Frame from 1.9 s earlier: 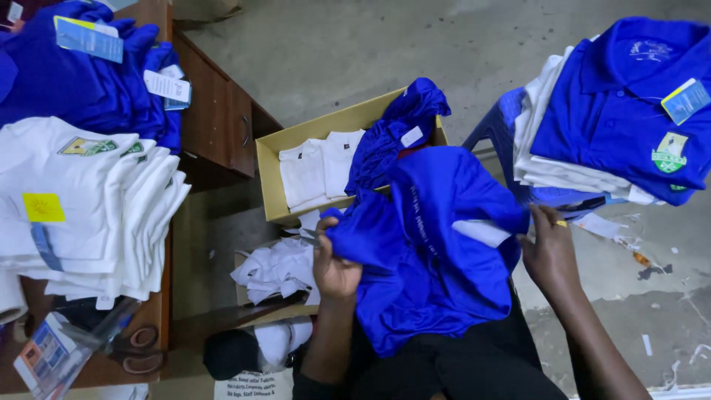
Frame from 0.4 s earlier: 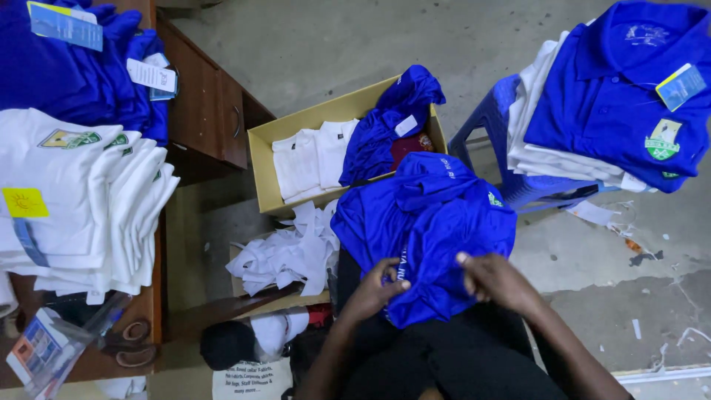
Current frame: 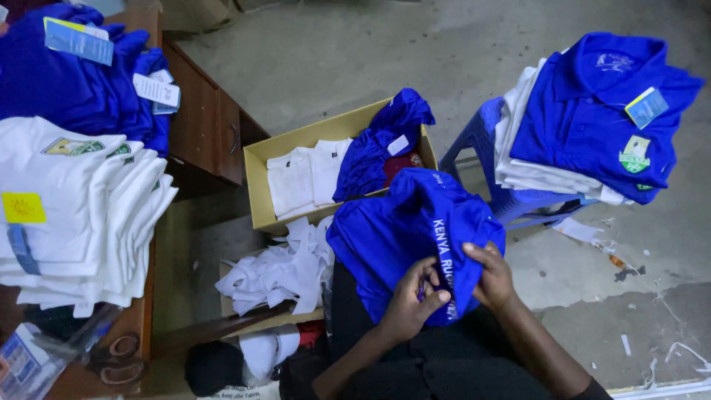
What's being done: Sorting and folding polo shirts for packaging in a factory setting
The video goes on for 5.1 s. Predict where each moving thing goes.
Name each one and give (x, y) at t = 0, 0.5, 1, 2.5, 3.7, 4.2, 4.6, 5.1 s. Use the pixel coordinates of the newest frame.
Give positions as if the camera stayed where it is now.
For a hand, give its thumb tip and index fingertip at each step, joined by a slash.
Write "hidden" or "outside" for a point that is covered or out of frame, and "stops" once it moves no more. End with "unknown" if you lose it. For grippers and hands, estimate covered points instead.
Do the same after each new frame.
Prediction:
small black thread snips: (422, 288) (422, 266) (432, 269) (426, 267) (424, 267) (428, 269) stops
left hand: (448, 294)/(442, 262) (431, 279)/(420, 243) (429, 277)/(428, 253) (425, 273)/(423, 252) (420, 271)/(420, 253) (431, 273)/(430, 252) stops
right hand: (464, 248)/(456, 242) (455, 252)/(446, 236) (458, 251)/(459, 253) (456, 260)/(450, 255) (453, 264)/(450, 263) (454, 265)/(448, 265) (459, 261)/(450, 257) (458, 262)/(448, 258)

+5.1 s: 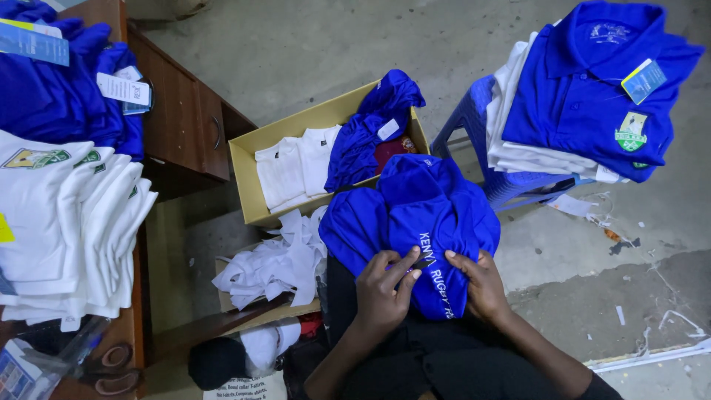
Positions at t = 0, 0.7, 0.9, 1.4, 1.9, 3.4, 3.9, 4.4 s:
small black thread snips: (417, 264) (414, 260) (415, 259) (416, 261) (418, 261) (416, 258) (417, 262) (434, 275)
left hand: (417, 269)/(417, 248) (415, 265)/(419, 250) (414, 266)/(417, 249) (415, 267)/(418, 251) (415, 266)/(420, 250) (414, 266)/(417, 248) (416, 269)/(417, 248) (432, 284)/(432, 262)
right hand: (446, 253)/(436, 249) (441, 257)/(440, 259) (440, 258)/(440, 258) (444, 260)/(442, 260) (441, 259)/(440, 261) (440, 265)/(443, 265) (453, 223)/(445, 232) (452, 222)/(453, 209)

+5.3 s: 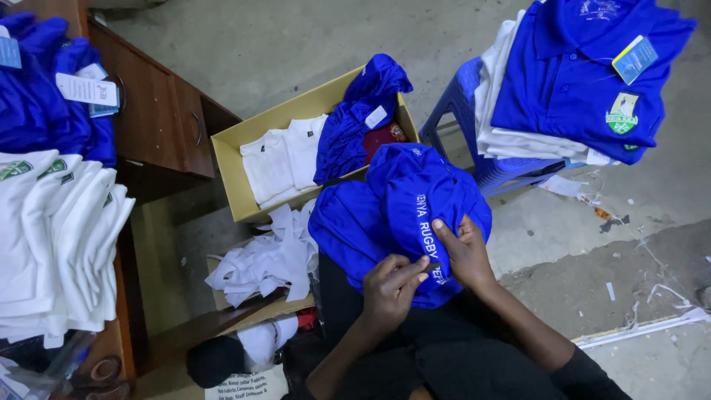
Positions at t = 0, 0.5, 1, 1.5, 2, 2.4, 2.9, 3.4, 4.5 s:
small black thread snips: (428, 268) (425, 265) (423, 264) (421, 265) (421, 262) (415, 261) (418, 262) (412, 263) (384, 246)
left hand: (425, 273)/(428, 259) (419, 272)/(422, 256) (420, 272)/(419, 251) (419, 274)/(419, 253) (416, 269)/(416, 253) (414, 269)/(411, 248) (415, 269)/(418, 250) (409, 270)/(414, 253) (401, 238)/(395, 235)
right hand: (436, 220)/(431, 211) (435, 223)/(432, 215) (435, 227)/(443, 231) (432, 229)/(446, 238) (433, 232)/(455, 245) (435, 231)/(445, 238) (435, 233)/(445, 234) (436, 238)/(445, 238) (418, 237)/(416, 213)

